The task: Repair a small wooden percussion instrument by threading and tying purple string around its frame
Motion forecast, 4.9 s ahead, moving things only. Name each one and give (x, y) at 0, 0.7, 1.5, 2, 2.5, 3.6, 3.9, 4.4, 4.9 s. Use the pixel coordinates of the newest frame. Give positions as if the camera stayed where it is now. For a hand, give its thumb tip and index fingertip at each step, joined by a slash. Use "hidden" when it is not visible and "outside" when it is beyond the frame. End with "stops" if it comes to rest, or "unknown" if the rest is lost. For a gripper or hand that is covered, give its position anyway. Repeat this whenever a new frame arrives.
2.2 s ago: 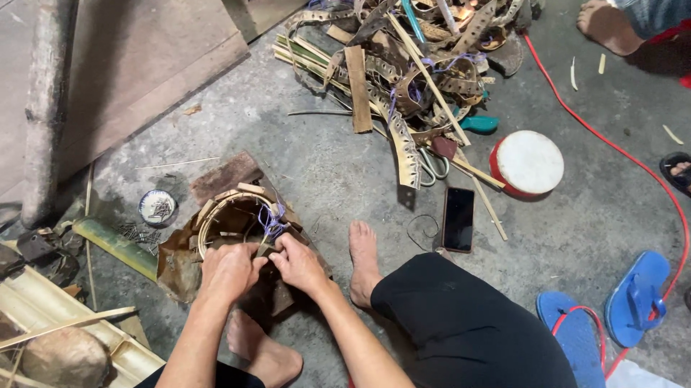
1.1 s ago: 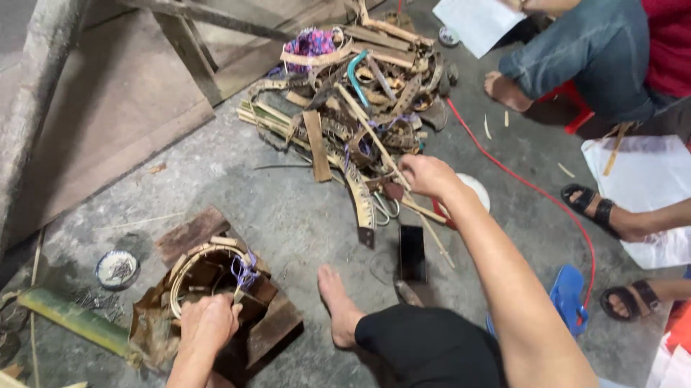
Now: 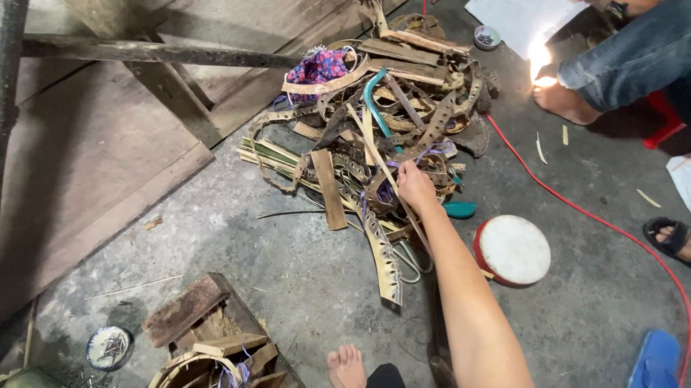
small wooden drum frame with bamboo hoop: (197, 377) (205, 379) outside outside stops
purple string: (402, 163) (393, 164) (355, 364) outside outside outside outside outside outside
long thin bamboo strip: (387, 175) (395, 181) (381, 233) stops
left hand: (334, 354)/(336, 362) (331, 353)/(338, 362) outside outside outside outside outside outside outside
right hand: (405, 175)/(402, 173) (403, 164)/(403, 167) (372, 326)/(374, 339) outside outside outside outside outside outside

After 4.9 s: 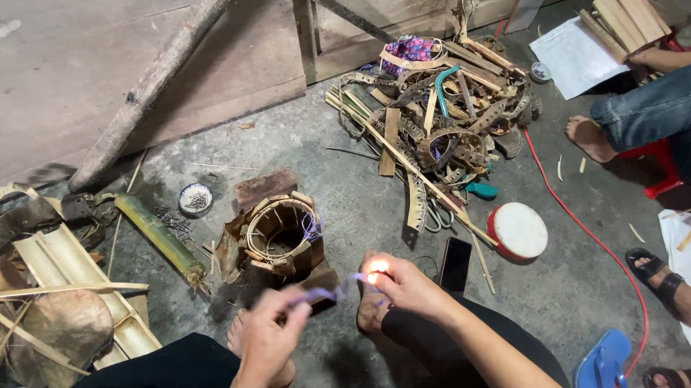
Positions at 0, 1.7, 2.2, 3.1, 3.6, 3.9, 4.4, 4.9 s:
small wooden drum frame with bamboo hoop: (282, 233) (282, 233) (282, 233) (281, 233) (277, 231) (279, 232) (291, 223) (288, 221)
purple string: (337, 289) (334, 299) (373, 294) (307, 287) (328, 261) (331, 250) (327, 245) (330, 258)
left hand: (306, 314)/(309, 300) (318, 312)/(328, 314) unknown
right hand: (365, 276)/(370, 290) (356, 294)/(355, 300) (581, 195)/(599, 215) (325, 249)/(322, 251) (347, 237)/(345, 231) (337, 249)/(333, 248) (340, 236)/(340, 238) (343, 253)/(338, 249)

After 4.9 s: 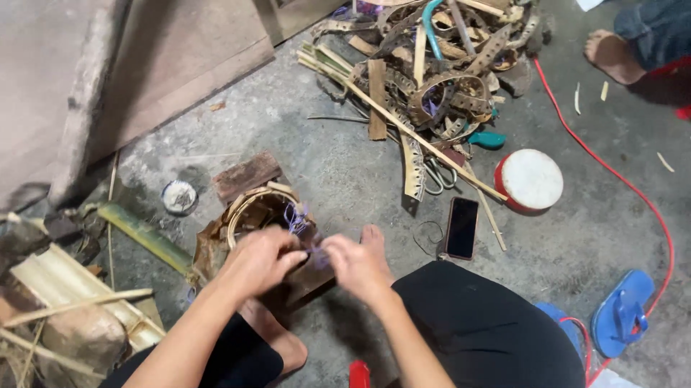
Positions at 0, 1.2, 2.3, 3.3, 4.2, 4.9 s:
purple string: (316, 254) (298, 243) (302, 244) (328, 243) (285, 257) (302, 257)
left hand: (302, 258)/(292, 250) (290, 255)/(286, 235) (275, 241)/(281, 235) (268, 263)/(265, 269) (285, 265)/(279, 256) (284, 256)/(283, 246)
right hand: (329, 247)/(324, 243) (303, 243)/(297, 239) (308, 249)/(303, 247) (281, 262)/(299, 255) (291, 259)/(291, 267) (316, 262)/(315, 264)

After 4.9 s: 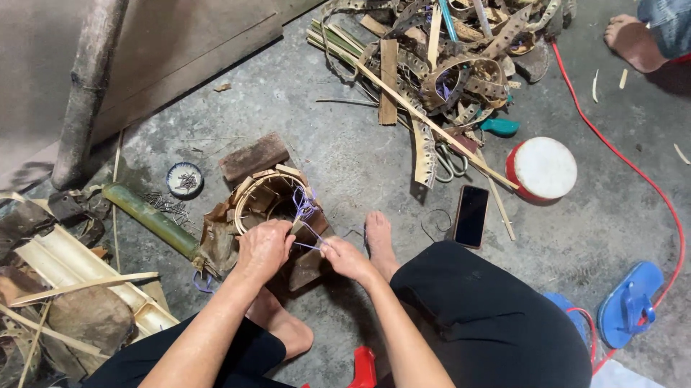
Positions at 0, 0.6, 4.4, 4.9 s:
purple string: (310, 240) (296, 252) hidden hidden
left hand: (292, 239)/(291, 230) (294, 235)/(293, 229) (301, 204)/(310, 201) (296, 206)/(304, 201)
right hand: (324, 247)/(323, 248) (310, 288)/(302, 282) unknown

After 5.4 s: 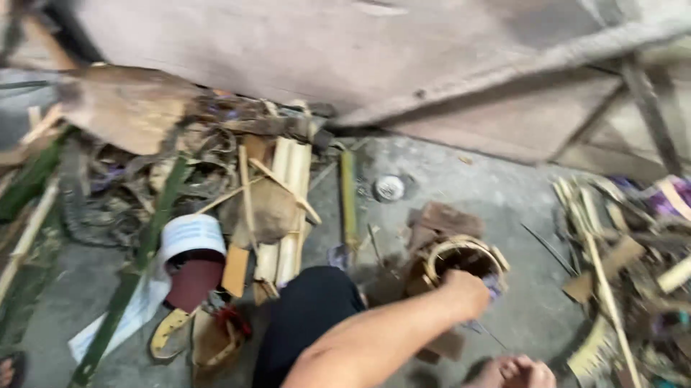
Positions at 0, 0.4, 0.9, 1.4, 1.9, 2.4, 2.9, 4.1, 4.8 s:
purple string: (488, 329) (486, 321) (466, 311) (461, 313) (463, 307) (457, 308) (454, 307) (453, 300) (457, 299)
left hand: (479, 296)/(477, 299) (465, 300)/(457, 298) (454, 305)/(455, 294) (456, 304)/(458, 294) (456, 304)/(459, 294) (457, 308)/(455, 294) (445, 306)/(443, 292) (442, 285)/(439, 282) (443, 291)/(438, 293)

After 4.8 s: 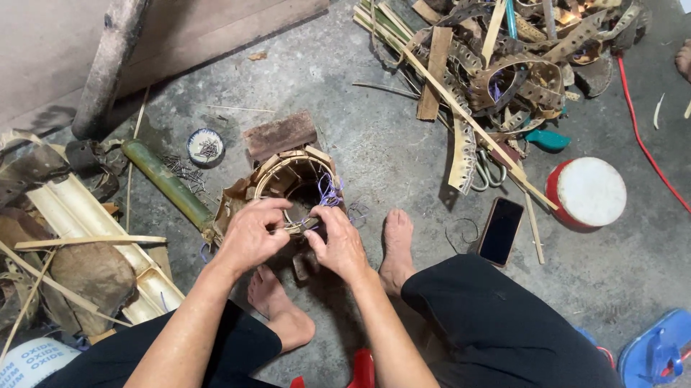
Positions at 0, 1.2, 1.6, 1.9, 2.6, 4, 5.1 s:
purple string: (302, 225) (319, 223) (321, 223) (324, 221) (320, 218) (337, 213) (295, 234)
left hand: (285, 231)/(281, 236) (301, 226)/(306, 225) (300, 227)/(304, 219) (305, 225)/(305, 220) (277, 217)/(277, 228) (305, 228)/(300, 228) (295, 229)/(299, 232)
right hand: (306, 234)/(310, 212) (344, 224)/(344, 206) (340, 226)/(336, 228) (343, 226)/(340, 228) (361, 203)/(360, 216) (371, 213)/(367, 223) (275, 256)/(278, 262)

